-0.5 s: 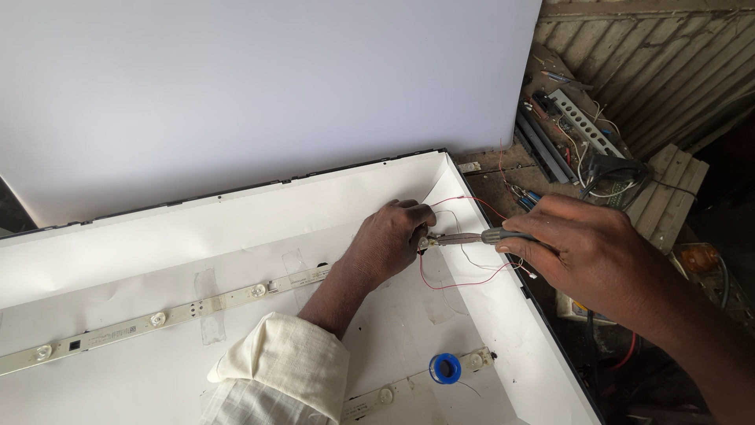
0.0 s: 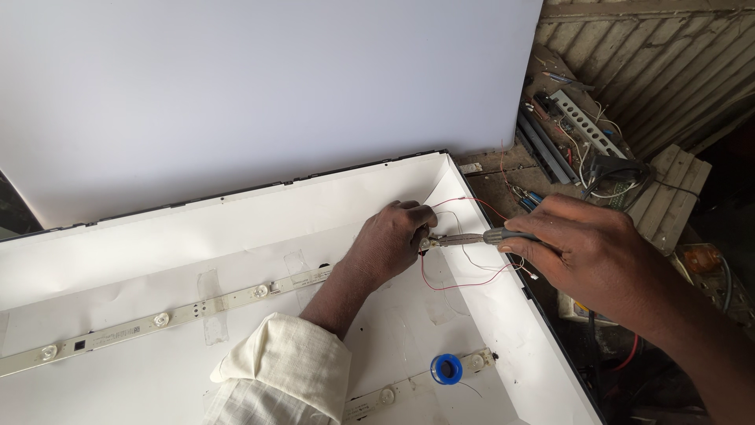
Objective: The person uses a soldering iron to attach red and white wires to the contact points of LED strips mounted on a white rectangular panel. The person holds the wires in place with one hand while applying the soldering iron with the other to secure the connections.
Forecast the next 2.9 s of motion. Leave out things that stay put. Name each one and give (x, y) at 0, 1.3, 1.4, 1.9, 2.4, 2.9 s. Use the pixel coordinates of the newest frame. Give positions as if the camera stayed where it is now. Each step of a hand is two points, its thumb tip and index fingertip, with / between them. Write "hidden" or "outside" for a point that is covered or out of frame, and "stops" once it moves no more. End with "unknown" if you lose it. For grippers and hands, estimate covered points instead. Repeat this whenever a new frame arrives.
soldering iron with grey handle: (490, 237) outside (753, 357) (672, 289) (669, 290) (655, 290)
left hand: (426, 230)/(430, 228) (413, 235)/(422, 225) (412, 233)/(420, 224) (417, 237)/(423, 227) (416, 227)/(426, 200) (410, 233)/(418, 191)
right hand: (507, 256)/(510, 224) outside outside (677, 307)/(694, 304) (645, 291)/(666, 270) (441, 234)/(430, 205)

